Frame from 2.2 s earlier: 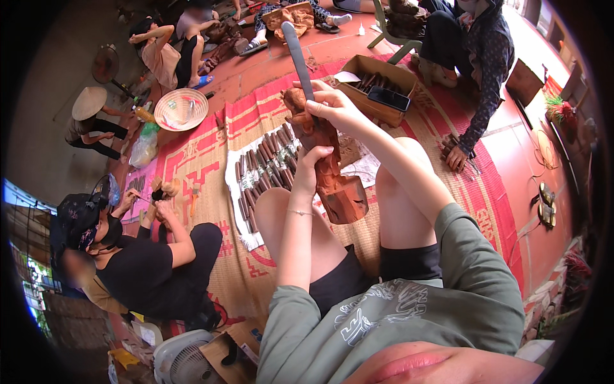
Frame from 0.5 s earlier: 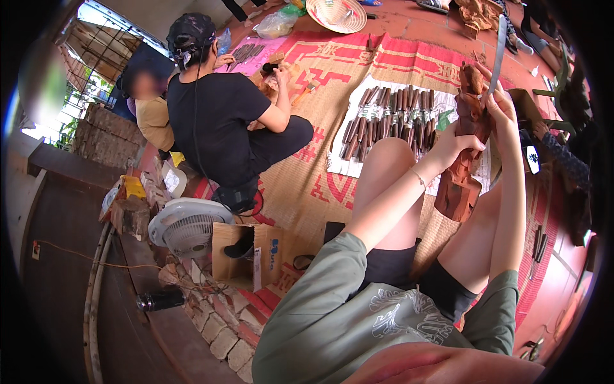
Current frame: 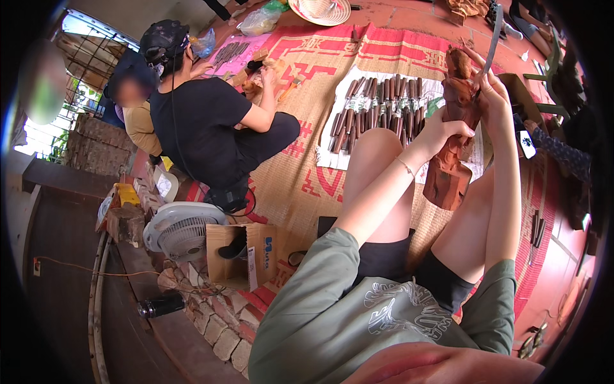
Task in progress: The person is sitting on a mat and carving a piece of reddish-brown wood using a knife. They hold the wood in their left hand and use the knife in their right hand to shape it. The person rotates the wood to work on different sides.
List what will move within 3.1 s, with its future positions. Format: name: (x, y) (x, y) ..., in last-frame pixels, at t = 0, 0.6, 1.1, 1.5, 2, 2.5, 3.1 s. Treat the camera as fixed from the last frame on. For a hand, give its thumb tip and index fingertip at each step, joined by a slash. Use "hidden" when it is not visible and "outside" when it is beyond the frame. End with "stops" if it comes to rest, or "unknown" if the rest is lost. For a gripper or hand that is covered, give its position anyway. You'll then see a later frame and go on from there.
long flat steel carving knife: (491, 46) (483, 44) (494, 46) (495, 47) (496, 48) (499, 52) (486, 61)
left hand: (465, 129)/(469, 121) (468, 127)/(469, 121) (469, 128)/(470, 127) (469, 128)/(472, 127) (470, 130)/(475, 124) (471, 130)/(474, 126) (466, 129)/(469, 133)
right hand: (476, 73)/(464, 53) (475, 76)/(472, 90) (480, 75)/(474, 89) (480, 75)/(469, 75) (480, 76)/(472, 84) stops

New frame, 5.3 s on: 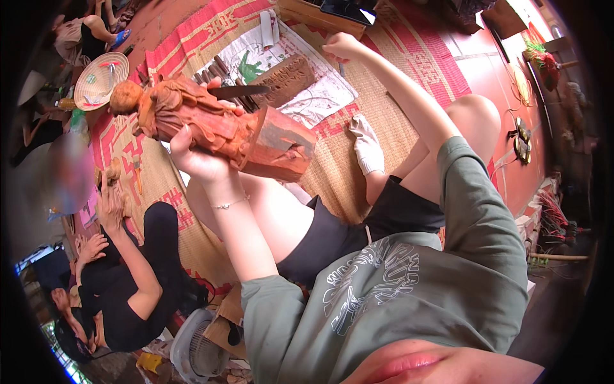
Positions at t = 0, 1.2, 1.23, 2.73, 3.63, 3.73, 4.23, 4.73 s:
reddish-brown carved wooden statue: (216, 127) (178, 146) (177, 149) (248, 110) (266, 107) (266, 108) (265, 102) (267, 99)
long flat steel carving knife: (240, 91) (201, 119) (200, 122) outside (210, 15) (209, 14) (221, 10) outside
left hand: (181, 130)/(193, 82) (185, 148)/(175, 116) (183, 150)/(174, 119) (236, 97)/(243, 88) (257, 93)/(270, 83) (258, 93)/(270, 82) (257, 83)/(274, 74) (265, 80)/(274, 74)
right hand: (323, 49)/(331, 55) (253, 133)/(258, 134) (245, 146)/(250, 146) (278, 31)/(278, 31) (225, 66)/(226, 54) (223, 67)/(224, 57) (230, 48)/(225, 39) (240, 30)/(235, 38)

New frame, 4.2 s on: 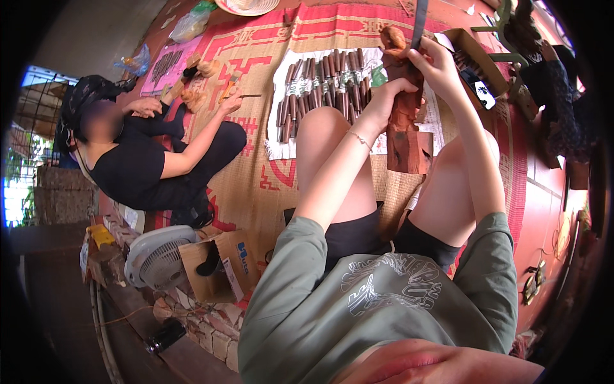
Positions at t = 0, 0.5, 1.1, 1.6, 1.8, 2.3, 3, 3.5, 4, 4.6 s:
reddish-brown carved wooden statue: (404, 101) (408, 99) (409, 98) (397, 87) (382, 84) (395, 84) (395, 82) (390, 90) (400, 91) (402, 92)
long flat steel carving knife: (419, 24) (437, 18) (455, 23) (459, 54) (479, 77) (480, 67) (431, 13) (406, 25) (433, 19) (429, 21)
left hand: (410, 85)/(420, 89) (417, 87)/(423, 88) (423, 92)/(422, 92) (411, 82)/(398, 75) (394, 75)/(384, 72) (408, 76)/(396, 74) (404, 75)/(403, 68) (394, 77)/(403, 75) (408, 82)/(415, 83) (415, 88)/(418, 81)
right hand: (409, 50)/(407, 43) (422, 45)/(414, 47) (431, 44)/(421, 45) (462, 57)/(452, 57) (482, 72)/(475, 72) (476, 70)/(470, 74) (413, 46)/(405, 40) (396, 43)/(398, 40) (419, 38)/(412, 41) (418, 40)/(414, 42)

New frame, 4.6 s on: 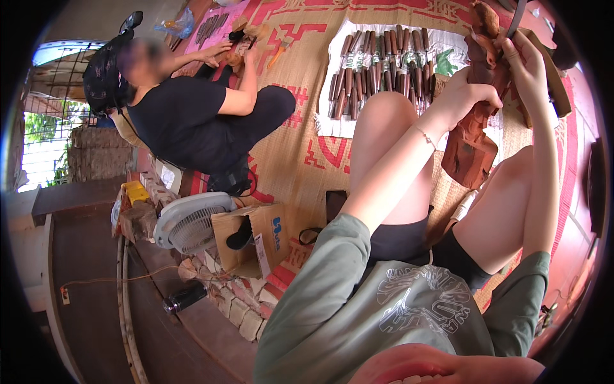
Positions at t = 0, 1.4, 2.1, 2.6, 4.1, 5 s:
reddish-brown carved wooden statue: (480, 98) (487, 100) (492, 103) (493, 106) (437, 57) (463, 68)
long flat steel carving knife: (515, 21) (522, 20) (527, 9) hidden (547, 52) (560, 54)
left hand: (495, 99)/(498, 89) (492, 105)/(502, 97) (496, 104)/(506, 97) (501, 108)/(508, 101) (411, 35)/(424, 30) (432, 27)/(462, 36)
right hand: (503, 40)/(496, 39) (509, 47)/(511, 48) (514, 55)/(511, 53) (519, 56)/(516, 47) (528, 44)/(515, 41) (531, 51)/(527, 48)

